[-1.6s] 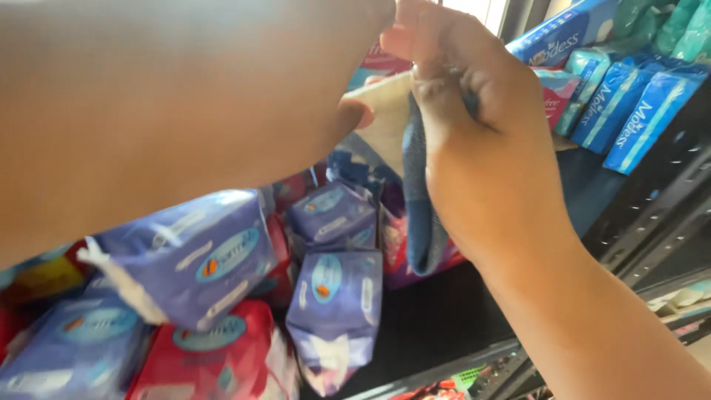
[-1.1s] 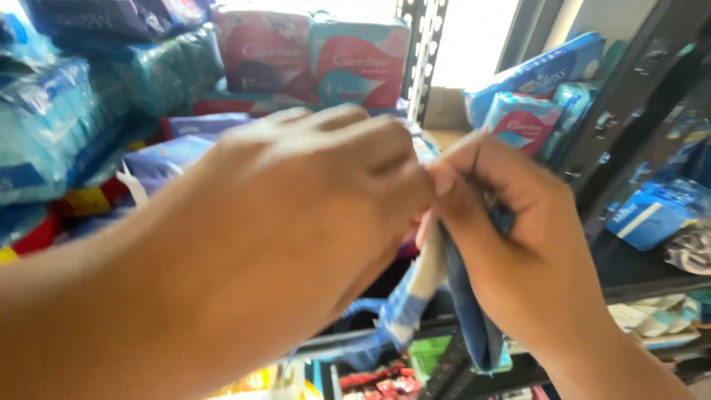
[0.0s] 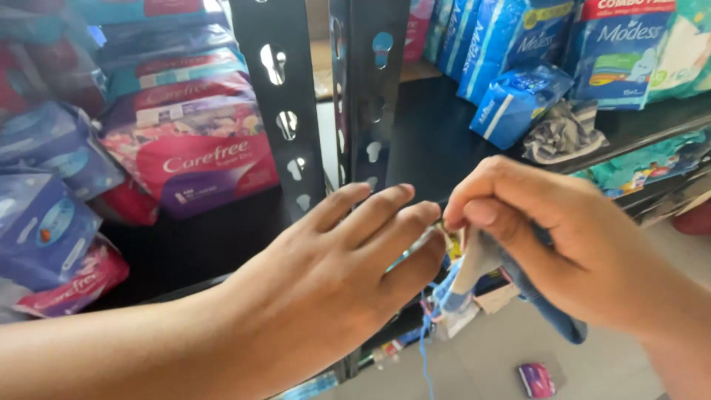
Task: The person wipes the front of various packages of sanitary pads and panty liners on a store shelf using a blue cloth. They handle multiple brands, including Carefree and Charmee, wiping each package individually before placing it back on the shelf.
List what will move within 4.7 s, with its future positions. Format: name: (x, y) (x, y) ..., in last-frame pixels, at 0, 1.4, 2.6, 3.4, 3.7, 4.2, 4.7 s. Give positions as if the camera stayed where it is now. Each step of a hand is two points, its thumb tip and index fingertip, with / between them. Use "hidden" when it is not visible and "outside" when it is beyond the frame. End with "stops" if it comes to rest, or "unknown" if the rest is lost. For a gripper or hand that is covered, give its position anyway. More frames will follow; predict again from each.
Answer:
blue and beige frayed cloth: (489, 267) (545, 0) (485, 6) (488, 2) (487, 2) (483, 3) outside
blue and pink Carefree Breathable liner pack: (418, 29) (418, 29) outside outside outside outside outside
left hand: (389, 291)/(437, 231) outside (410, 10)/outside (413, 16)/outside (413, 10)/outside (428, 12)/outside outside
right hand: (472, 211)/(459, 217) outside outside outside outside outside outside

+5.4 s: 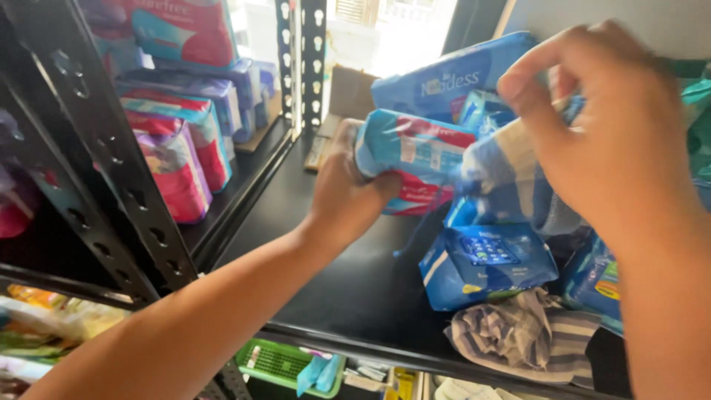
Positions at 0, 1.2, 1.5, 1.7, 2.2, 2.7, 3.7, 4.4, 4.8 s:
blue and beige frayed cloth: (517, 178) (542, 145) (409, 138) (441, 129) (455, 135) (492, 118) (480, 157) (400, 163) (440, 204)
blue and pink Carefree Breathable liner pack: (416, 161) (438, 181) (356, 173) (406, 181) (408, 181) (397, 181) (392, 168) (352, 133) (401, 299)
left hand: (390, 176)/(381, 137) (424, 213)/(381, 168) (399, 212)/(391, 178) (417, 207)/(375, 164) (417, 210)/(383, 163) (407, 196)/(378, 151) (324, 145)/(366, 126) (361, 157)/(393, 139) (421, 264)/(447, 198)
right hand: (509, 97)/(530, 90) (471, 168)/(506, 149) (379, 232)/(359, 171) (440, 148)/(425, 121) (446, 161)/(433, 133) (435, 190)/(436, 126) (437, 180)/(488, 89) (379, 250)/(373, 227) (408, 277)/(407, 227)

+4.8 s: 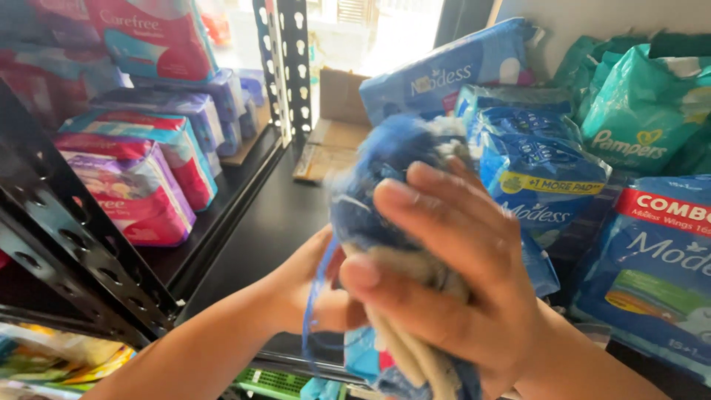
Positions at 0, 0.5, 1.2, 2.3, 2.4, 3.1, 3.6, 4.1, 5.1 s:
blue and beige frayed cloth: (400, 239) (469, 191) (446, 138) (448, 171) (421, 180) (399, 194) (437, 151) (456, 162) (385, 256)
blue and pink Carefree Breathable liner pack: (369, 339) (403, 296) (325, 245) (322, 229) (308, 228) (332, 156) (394, 232) (351, 165) (345, 151)
left hand: (383, 307)/(420, 218) (378, 362)/(357, 139) (320, 283)/(333, 206) (383, 349)/(399, 318) (401, 311)/(399, 260) (359, 206)/(237, 113) (364, 213)/(350, 172) (303, 155)/(326, 158) (282, 169)/(240, 121)
right hand: (365, 328)/(361, 270) (484, 230)/(436, 147) (433, 176)/(443, 146) (425, 173)/(408, 168) (413, 177)/(385, 175) (386, 227)/(395, 137) (419, 173)/(425, 137) (447, 173)/(439, 133) (353, 207)/(385, 137)

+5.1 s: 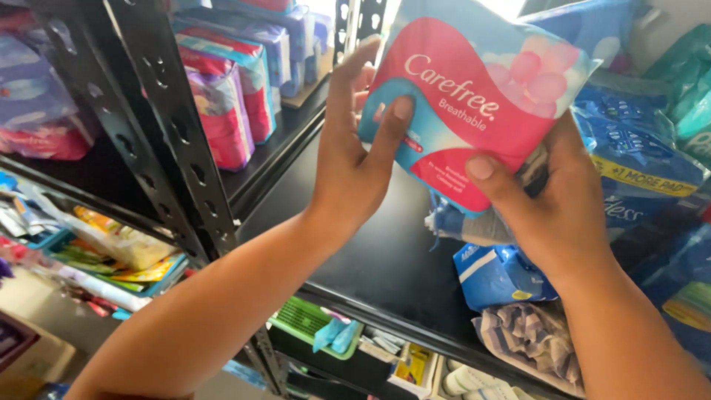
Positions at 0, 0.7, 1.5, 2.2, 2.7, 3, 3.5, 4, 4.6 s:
blue and beige frayed cloth: (483, 217) (527, 361) (8, 393) outside outside outside (68, 43) (100, 34) (110, 49)
blue and pink Carefree Breathable liner pack: (472, 102) (450, 212) outside outside outside outside outside outside outside
left hand: (402, 109)/(366, 52) (354, 245)/(304, 152) outside outside outside outside outside outside outside
right hand: (471, 160)/(513, 97) (482, 261)/(495, 223) outside/(69, 254) outside outside (13, 70)/outside (76, 7)/outside outside (138, 16)/outside

